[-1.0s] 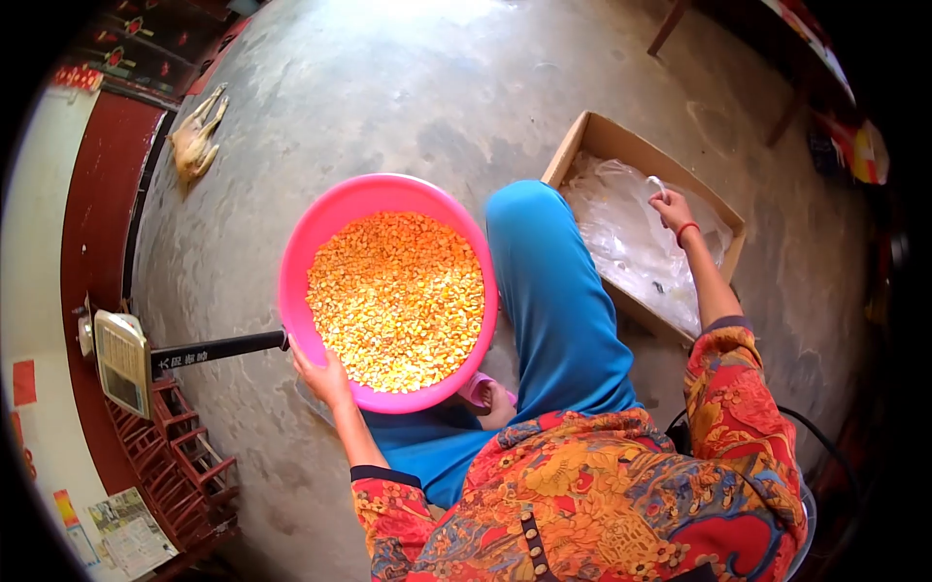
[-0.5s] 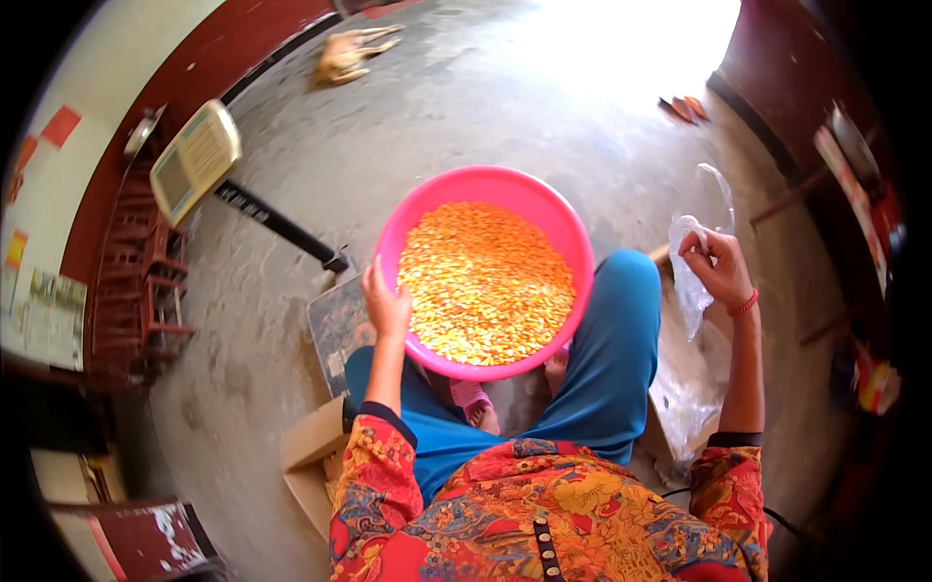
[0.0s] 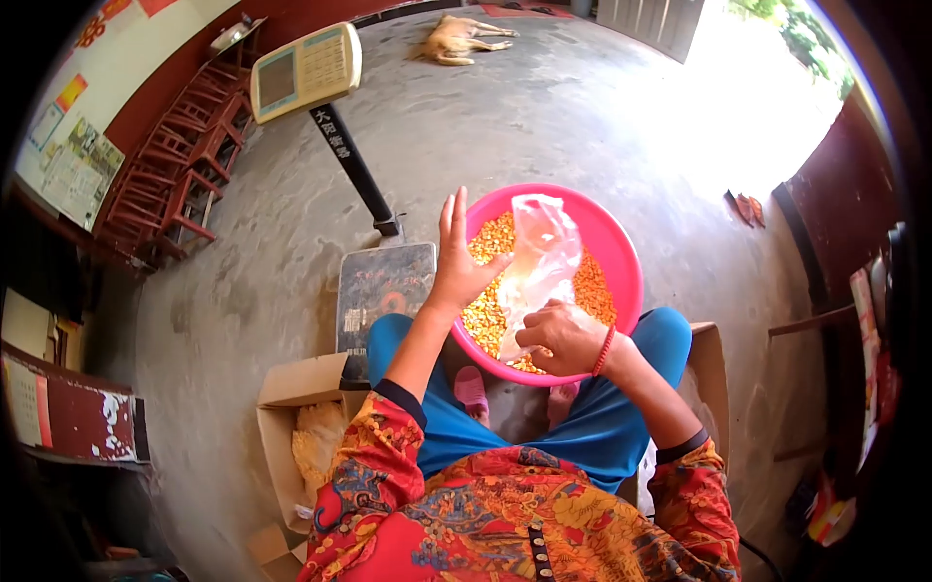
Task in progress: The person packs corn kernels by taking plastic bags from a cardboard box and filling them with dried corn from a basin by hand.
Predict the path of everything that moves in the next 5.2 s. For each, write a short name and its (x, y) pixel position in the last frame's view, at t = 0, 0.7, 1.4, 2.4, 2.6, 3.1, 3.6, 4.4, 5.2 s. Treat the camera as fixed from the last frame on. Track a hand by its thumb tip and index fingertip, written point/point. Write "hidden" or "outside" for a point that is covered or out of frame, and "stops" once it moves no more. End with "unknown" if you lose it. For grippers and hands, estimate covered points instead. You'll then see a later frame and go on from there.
clear plastic bag: (540, 269) (538, 289) (540, 316) (544, 313) (547, 316) (539, 315) (529, 318) (544, 326) (544, 317)
left hand: (507, 255)/(462, 190) (487, 269)/(495, 255) (492, 280)/(505, 280) (496, 308)/(498, 301) (486, 304)/(494, 313) (478, 293)/(487, 301) (493, 294)/(508, 299) (521, 307)/(526, 313) (512, 301)/(515, 299)
right hand: (541, 353)/(534, 346) (606, 305)/(605, 301) (587, 291)/(585, 285) (602, 281)/(591, 275) (612, 287)/(602, 283) (594, 288)/(588, 284) (543, 290)/(547, 262) (529, 279)/(524, 275) (531, 235)/(523, 244)

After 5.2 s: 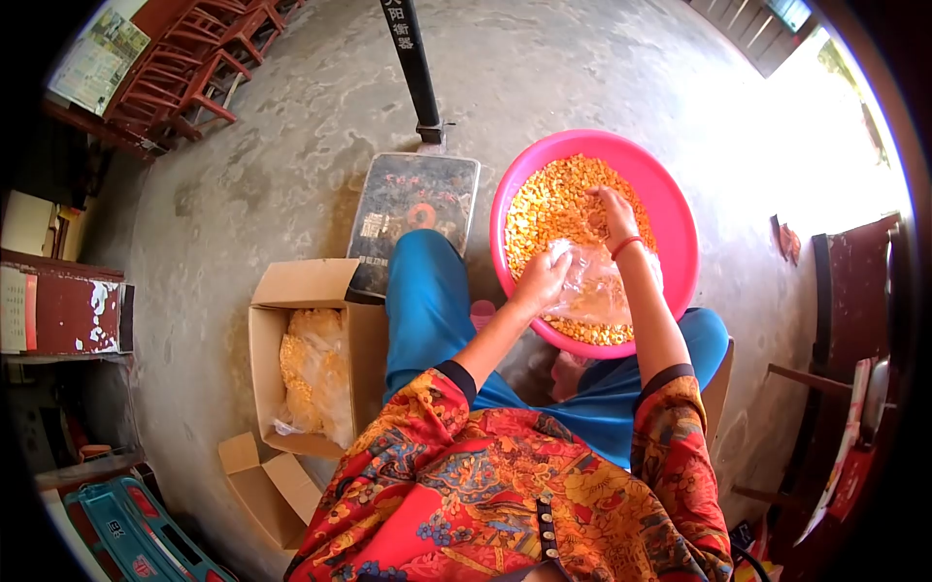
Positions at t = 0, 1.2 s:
right hand: (603, 188)/(591, 194) (635, 251)/(622, 251)

